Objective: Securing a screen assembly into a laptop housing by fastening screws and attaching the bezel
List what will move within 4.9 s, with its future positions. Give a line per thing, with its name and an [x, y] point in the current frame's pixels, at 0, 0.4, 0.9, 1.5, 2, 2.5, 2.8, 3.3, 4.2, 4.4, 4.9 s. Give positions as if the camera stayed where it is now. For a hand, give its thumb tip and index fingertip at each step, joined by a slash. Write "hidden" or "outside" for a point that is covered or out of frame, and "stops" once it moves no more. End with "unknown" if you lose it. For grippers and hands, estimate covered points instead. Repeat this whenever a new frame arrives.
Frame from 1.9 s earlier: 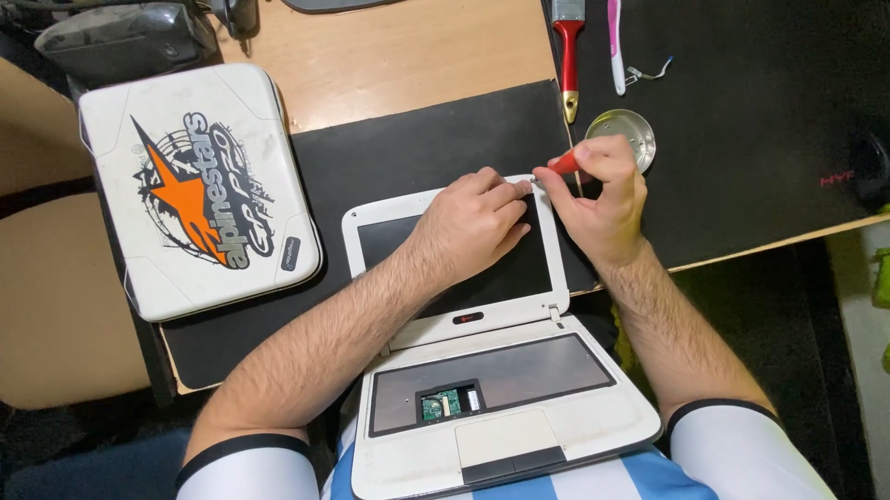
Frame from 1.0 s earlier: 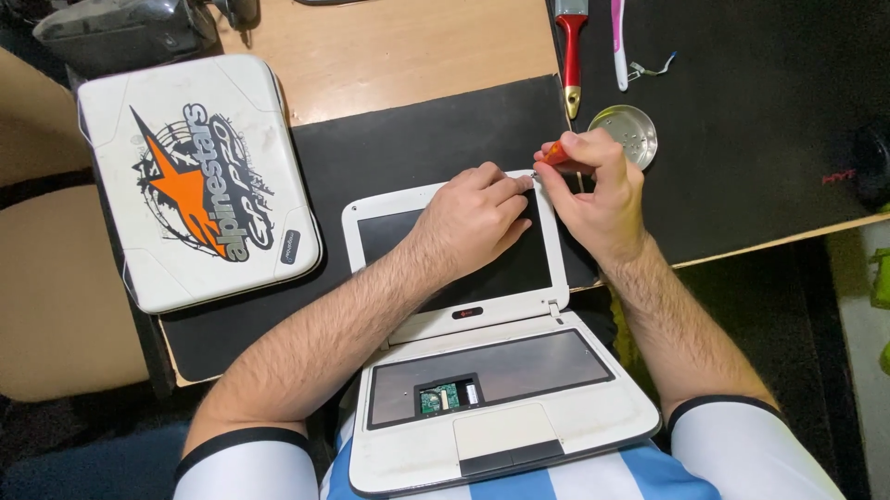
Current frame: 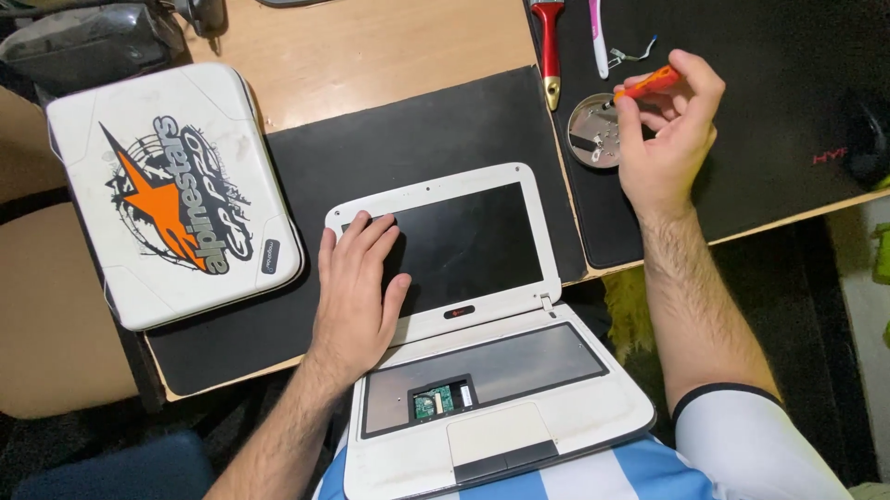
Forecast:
orange-red screwdriver: [644, 86] [656, 86] [388, 127] [373, 133] [373, 133] [369, 143] [368, 146] [375, 135] [358, 187] [347, 192] [357, 188]
netbook with white bezel and dark underside: [470, 326] [496, 317] [491, 319] stops
left hand: [401, 275]/[395, 232] [426, 264]/[414, 221] [355, 233]/[365, 217] [354, 229]/[363, 213] [358, 231]/[366, 215] [355, 229]/[364, 215] [360, 228]/[367, 216] [358, 227]/[367, 215] [367, 235]/[371, 224] [361, 234]/[366, 219] [361, 233]/[365, 219]
right hand: [623, 97]/[672, 58] [631, 95]/[695, 56] [381, 156]/[380, 87] [364, 156]/[361, 97] [366, 155]/[361, 95] [364, 166]/[355, 108] [364, 168]/[353, 114] [369, 158]/[362, 98] [357, 193]/[337, 175] [347, 196]/[319, 180] [352, 194]/[344, 173]

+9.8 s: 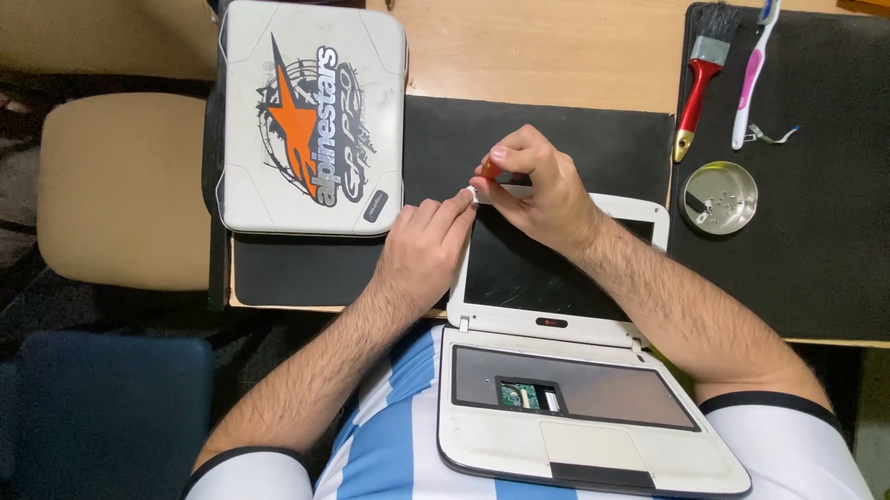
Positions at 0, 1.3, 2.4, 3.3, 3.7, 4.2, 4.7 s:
orange-red screwdriver: [489, 169] [840, 201] [809, 212] [600, 243] [499, 267] [500, 272] [504, 274]
left hand: [464, 218]/[473, 206] [458, 265]/[471, 224] [448, 284]/[464, 228] [470, 302]/[477, 269] [464, 311]/[464, 315] [462, 312]/[463, 321] [467, 315]/[469, 316]
right hand: [476, 176]/[488, 157] [807, 199]/outside [777, 214]/[858, 198] [582, 264]/[623, 209] [493, 291]/[494, 238] [493, 294]/[490, 245] [495, 293]/[489, 249]

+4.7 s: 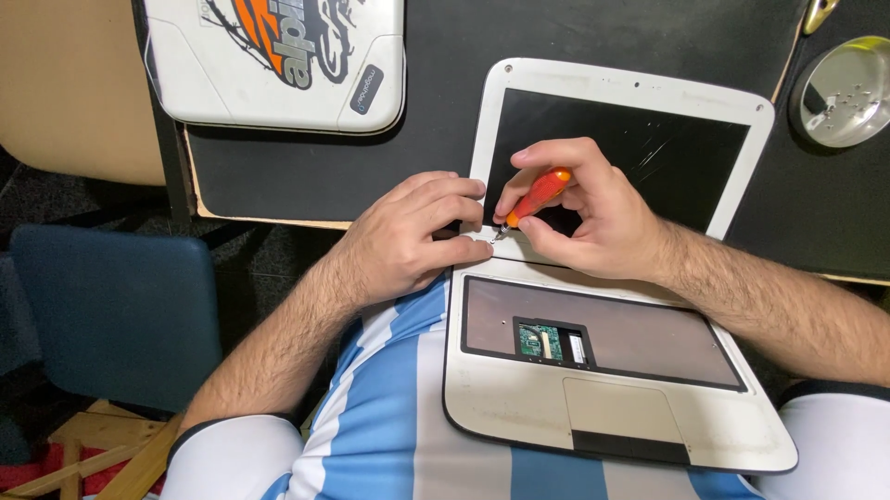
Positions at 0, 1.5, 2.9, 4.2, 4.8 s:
orange-red screwdriver: [535, 197] [490, 282] [500, 271] [506, 270] [507, 275]
right hand: [521, 220]/[519, 164] [493, 296]/[476, 303] [505, 300]/[482, 293] [508, 292]/[494, 288] [503, 302]/[490, 296]

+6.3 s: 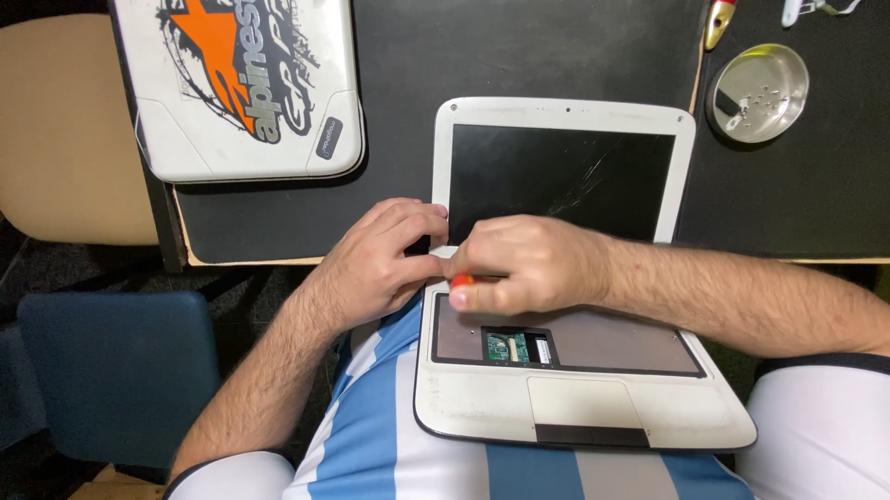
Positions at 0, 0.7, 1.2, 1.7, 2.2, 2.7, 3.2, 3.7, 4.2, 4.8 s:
orange-red screwdriver: [460, 281] [781, 416] [799, 193] [718, 170] outside outside outside [568, 184] [574, 171] [527, 186]
netbook with white bezel and dark underside: [565, 278] [554, 286] [577, 220] [556, 197] [527, 177] stops
white netbook with Alpinestars sticker: [239, 62] [239, 62] [239, 62] [239, 62] [220, 39] [175, 51] [176, 123] [325, 244] [362, 234] [290, 173]
left hand: [445, 263]/[439, 272] [424, 349]/[426, 314] [427, 240]/[419, 237] [389, 189]/[327, 119] [392, 162]/[314, 78] [241, 179]/[244, 146] [94, 218]/[103, 163] [209, 259]/[241, 207] [245, 237]/[266, 191] [182, 81]/[196, 50]
right hand: [462, 305]/[448, 298] [712, 478]/[708, 421] [724, 171]/[765, 120] [652, 187]/[692, 131] outside outside [322, 21]/outside [494, 195]/[495, 129] [519, 175]/[514, 136] [467, 188]/[472, 117]

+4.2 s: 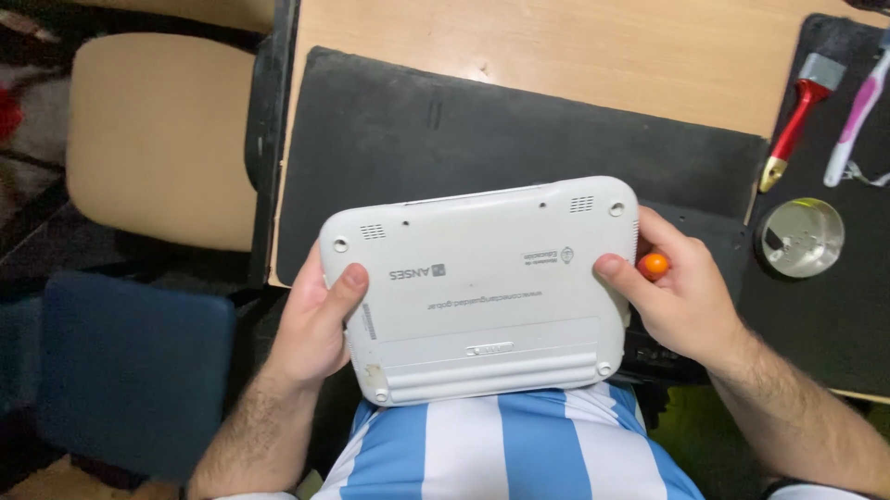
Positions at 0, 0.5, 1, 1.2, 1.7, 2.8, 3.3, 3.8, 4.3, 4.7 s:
orange-red screwdriver: [652, 265] [617, 272] [593, 326] [715, 384] [715, 381] [817, 340] outside [880, 295] [889, 293] outside
netbook with white bezel and dark underside: [681, 285] [681, 285] [681, 285] [681, 285] [636, 272] [630, 218] [621, 210] stops
white netbook with Alpinestars sticker: [480, 289] [438, 227] [398, 159] [381, 160] [409, 169] [405, 131] stops
left hand: [359, 267]/[372, 228] [360, 135]/[359, 106] [492, 30]/[405, 49] [488, 48]/[419, 51] [501, 143]/[475, 71] [581, 287]/[607, 203] [624, 316]/[651, 229] [645, 313]/[665, 221] [628, 321]/[668, 220] [629, 314]/[667, 221]
right hand: [603, 259]/[598, 222] [562, 263]/[572, 203] [552, 325]/[520, 265] [636, 379]/[629, 344] [660, 387]/[695, 346] [791, 335]/[781, 305] outside [870, 272]/outside [883, 269]/outside [882, 267]/outside

